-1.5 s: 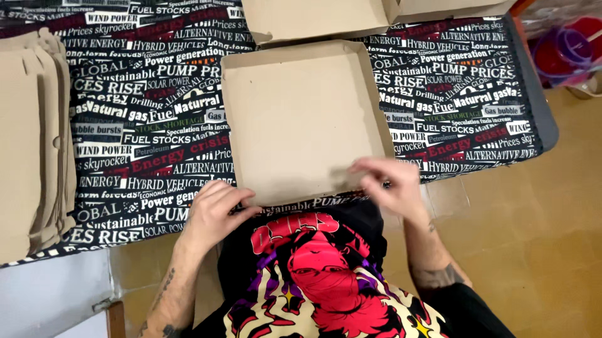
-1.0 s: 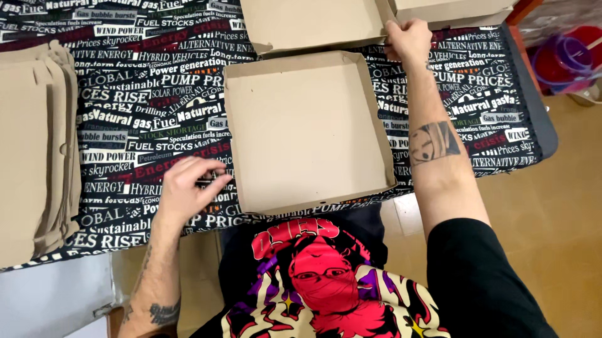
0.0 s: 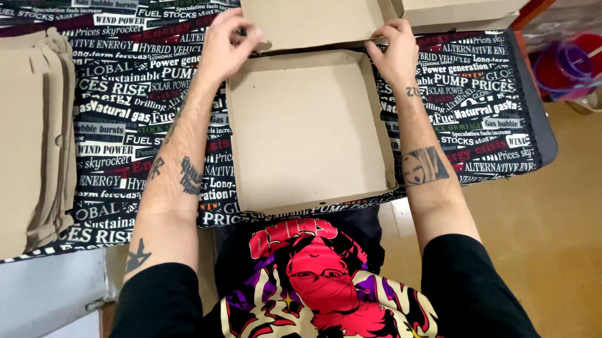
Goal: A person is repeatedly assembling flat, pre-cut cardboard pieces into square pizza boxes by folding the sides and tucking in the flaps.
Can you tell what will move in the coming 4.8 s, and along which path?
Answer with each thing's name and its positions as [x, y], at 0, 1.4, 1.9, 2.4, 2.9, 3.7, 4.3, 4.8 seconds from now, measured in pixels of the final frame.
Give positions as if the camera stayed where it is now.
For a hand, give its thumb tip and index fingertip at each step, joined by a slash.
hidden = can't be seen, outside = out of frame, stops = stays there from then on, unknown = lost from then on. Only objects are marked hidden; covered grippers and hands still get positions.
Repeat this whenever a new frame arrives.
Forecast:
folded cardboard pizza box lid: [315, 21] [474, 19] [354, 43] [329, 44] [322, 105] [312, 133] stops
right hand: [368, 42]/[373, 36] [566, 10]/outside [419, 10]/[402, 18] unknown

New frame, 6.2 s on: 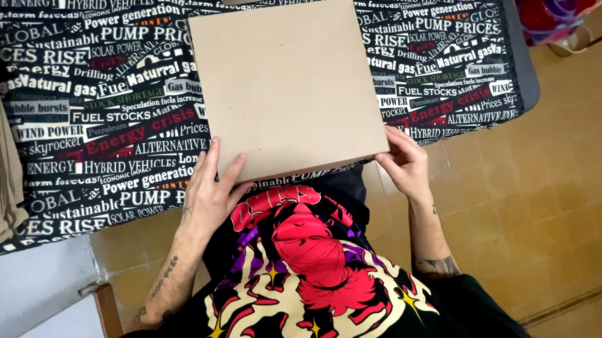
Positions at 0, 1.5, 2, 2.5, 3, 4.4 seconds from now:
folded cardboard pizza box lid: [287, 89] [296, 46] outside outside outside outside
pre-cut cardboard box sheet: hidden hidden hidden hidden outside [267, 135]
left hand: [253, 181]/[245, 156] [226, 146]/[237, 135] [254, 28]/outside outside outside [279, 228]/[281, 218]
right hand: [375, 156]/[382, 131] [411, 104]/[407, 75] outside outside/[356, 16] [342, 3]/[364, 28] [335, 13]/[343, 31]

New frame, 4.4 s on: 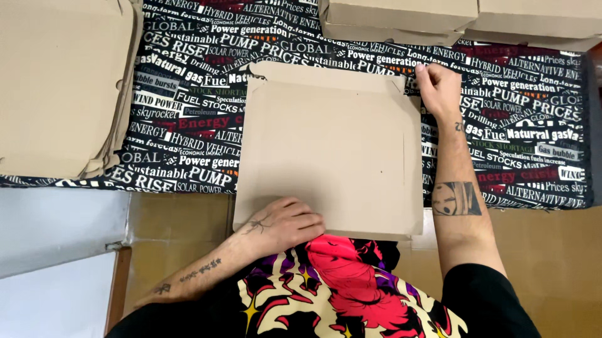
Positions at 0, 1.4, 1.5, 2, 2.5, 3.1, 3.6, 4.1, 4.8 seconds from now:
pre-cut cardboard box sheet: [331, 152] [341, 131] [342, 132] [340, 134] [348, 128] [361, 121] [367, 118] [355, 132] [381, 145]
pre-cut cardboard sheet with finger hole: [58, 84] [58, 84] [58, 84] [58, 84] [58, 84] [58, 84] [58, 84] [58, 84] outside
left hand: [317, 238]/[321, 230] [282, 220]/[279, 215] [282, 216]/[278, 214] [271, 192]/[279, 188] [252, 207]/[256, 177] [282, 183]/[282, 181] [296, 202]/[291, 166] [269, 168]/[272, 151] [108, 98]/[98, 92]
right hand: [417, 66]/[419, 83] [338, 215]/[331, 211] [338, 214]/[332, 211] [348, 216]/[340, 220] [428, 165]/[423, 156] [351, 197]/[343, 193] [398, 184]/[397, 172] [429, 159]/[436, 137] [447, 165]/[449, 177]

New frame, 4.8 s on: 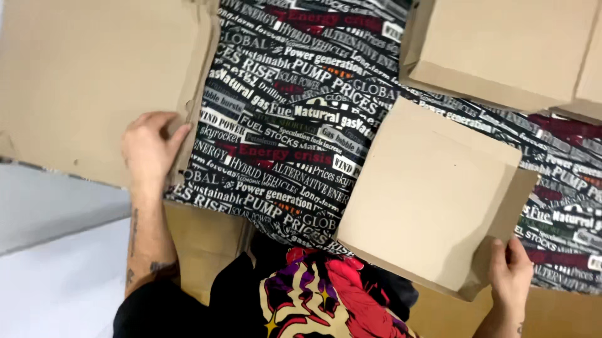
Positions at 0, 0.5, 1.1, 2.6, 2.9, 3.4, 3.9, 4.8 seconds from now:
pre-cut cardboard box sheet: [435, 195] [492, 208] [579, 233] stops
pre-cut cardboard sheet with finger hole: [99, 84] [177, 88] [365, 200] [371, 146] [371, 162] [368, 172] [382, 172] [385, 160]
left hand: [185, 123]/[176, 115] [215, 152]/[218, 137] [345, 286]/[359, 286] [291, 210]/[296, 205] [292, 194]/[296, 187] [341, 283]/[342, 269] [316, 255]/[313, 255] [320, 248]/[321, 245]
right hand: [500, 239]/[498, 250] [581, 258]/[577, 256] outside [423, 263]/[428, 268] [375, 301]/[383, 305] [421, 273]/[421, 258] [383, 266]/[385, 265] [382, 255]/[385, 253]

